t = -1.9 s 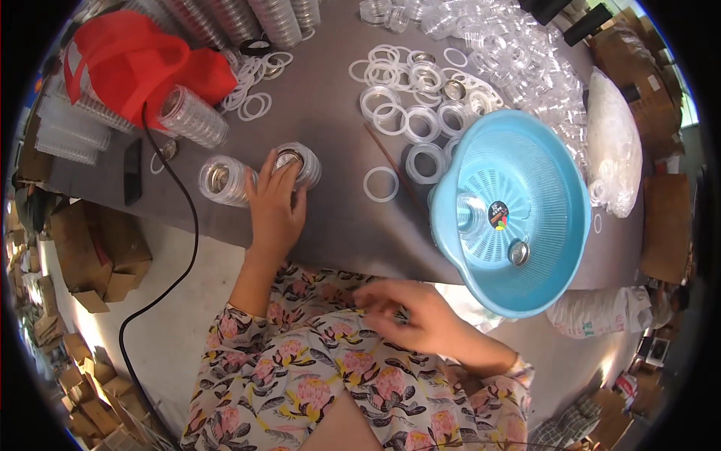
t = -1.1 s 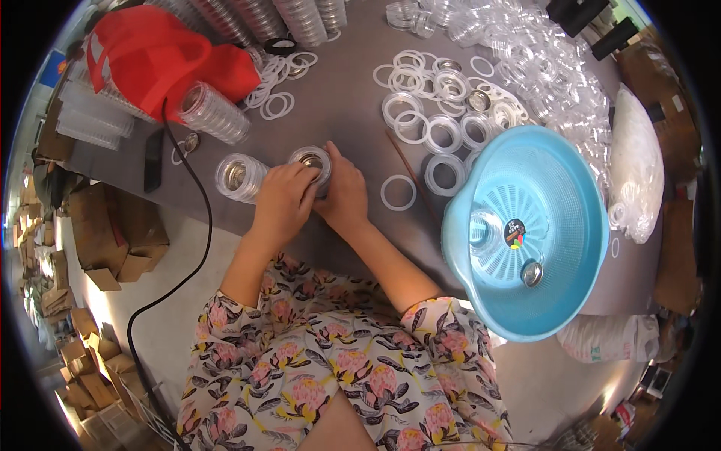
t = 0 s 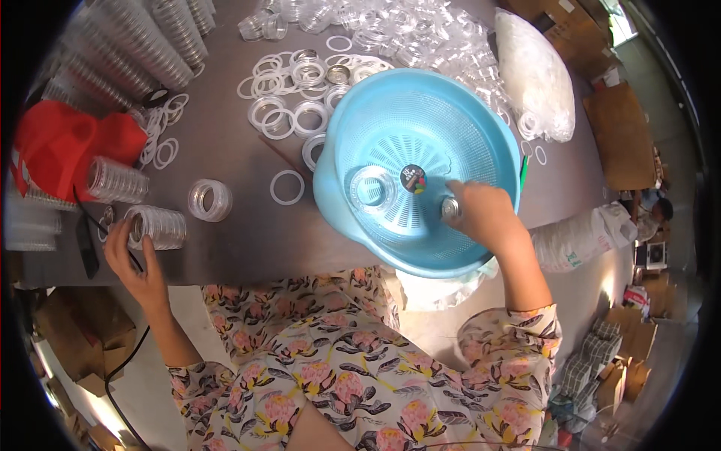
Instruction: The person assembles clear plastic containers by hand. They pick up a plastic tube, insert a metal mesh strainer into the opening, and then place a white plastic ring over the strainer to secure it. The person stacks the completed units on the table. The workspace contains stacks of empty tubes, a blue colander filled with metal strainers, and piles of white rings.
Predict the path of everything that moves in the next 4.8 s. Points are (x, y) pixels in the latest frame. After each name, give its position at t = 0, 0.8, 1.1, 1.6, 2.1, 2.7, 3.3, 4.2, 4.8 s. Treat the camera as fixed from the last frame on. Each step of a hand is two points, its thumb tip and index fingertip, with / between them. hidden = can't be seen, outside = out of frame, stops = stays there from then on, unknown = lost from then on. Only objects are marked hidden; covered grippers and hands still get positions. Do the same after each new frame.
metal mesh strainer: (451, 209) (253, 255) (201, 195) (214, 196) (126, 215) (134, 226) (134, 226) (134, 226) hidden
metal mesh strainer: (107, 216) (107, 216) (107, 216) (107, 216) (107, 216) (114, 214) (173, 207) (232, 190) (122, 210)
clear plastic tube section: (207, 200) (207, 200) (207, 200) (215, 196) (131, 214) (135, 225) (135, 225) (135, 225) hidden
clear plastic tube section: hidden hidden hidden hidden (224, 206) (226, 208) (230, 205) (230, 194) (120, 214)
left hand: (145, 238)/(129, 221) (245, 279)/(234, 255) (212, 218)/(207, 206) (221, 213)/(218, 203) (145, 237)/(139, 225) (117, 225)/(108, 216) (182, 242)/(172, 239) (241, 219)/(237, 213) (137, 232)/(128, 223)
right hand: (445, 216)/(447, 187) (254, 271)/(250, 238) (261, 240)/(259, 210) (229, 223)/(227, 176) (223, 226)/(223, 181) (227, 227)/(225, 183) (233, 226)/(229, 172) (236, 219)/(227, 173) (229, 228)/(234, 167)

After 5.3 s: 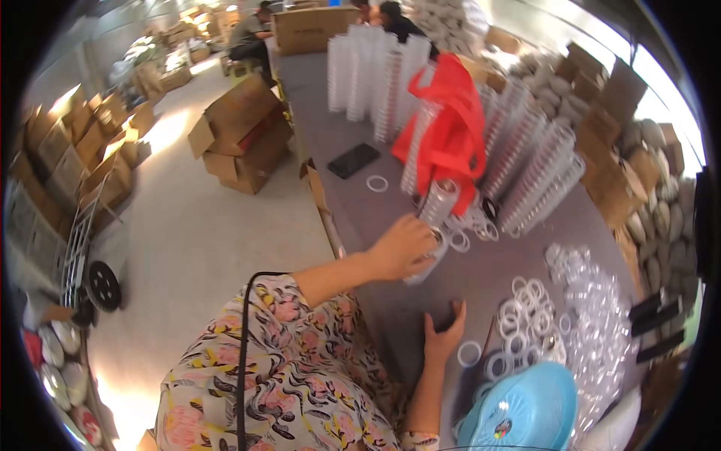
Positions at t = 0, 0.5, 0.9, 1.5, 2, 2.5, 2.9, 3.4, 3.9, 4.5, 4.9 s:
stack of clear plastic containers with strainers: (426, 257) (437, 254) (433, 266) (425, 287) (419, 304) (411, 269) (414, 262) (511, 257) (562, 229) (561, 212) (554, 209)
metal mesh strainer: (434, 238) hidden hidden hidden hidden hidden (415, 255) (513, 247) (565, 223) (568, 205) (557, 199)
clear plastic tube section: (434, 240) (444, 241) hidden hidden hidden (403, 278) (401, 266) (497, 261) (555, 230) (563, 209) (551, 204)
left hand: (427, 262)/(430, 249) (434, 268)/(438, 248) (424, 295)/(453, 275) (422, 292)/(444, 295) (406, 297)/(441, 296) (405, 273)/(434, 259) (395, 274)/(435, 249) (505, 262)/(534, 240) (557, 234)/(581, 205) (499, 245)/(519, 237) (496, 246)/(516, 242)
right hand: (425, 317)/(463, 301) (414, 290)/(448, 268) (415, 317)/(448, 303) (420, 326)/(446, 318) (411, 352)/(442, 346) (380, 294)/(407, 281) (382, 286)/(412, 272) (460, 285)/(491, 291) (537, 239)/(563, 246) (539, 217)/(558, 226) (534, 221)/(555, 225)

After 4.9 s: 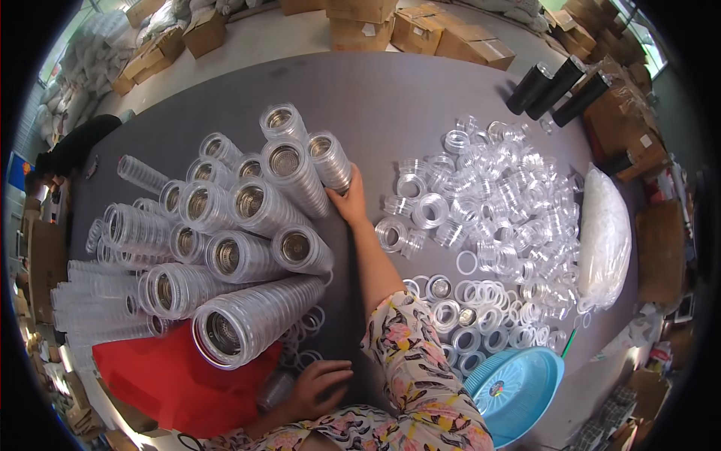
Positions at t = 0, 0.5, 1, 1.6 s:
left hand: (343, 390)/(350, 373) (356, 390)/(362, 372) (358, 416)/(361, 398) (320, 429)/(330, 411)
right hand: (326, 190)/(350, 161) (343, 186)/(357, 167) (364, 346)/(361, 337) (406, 448)/(413, 445)

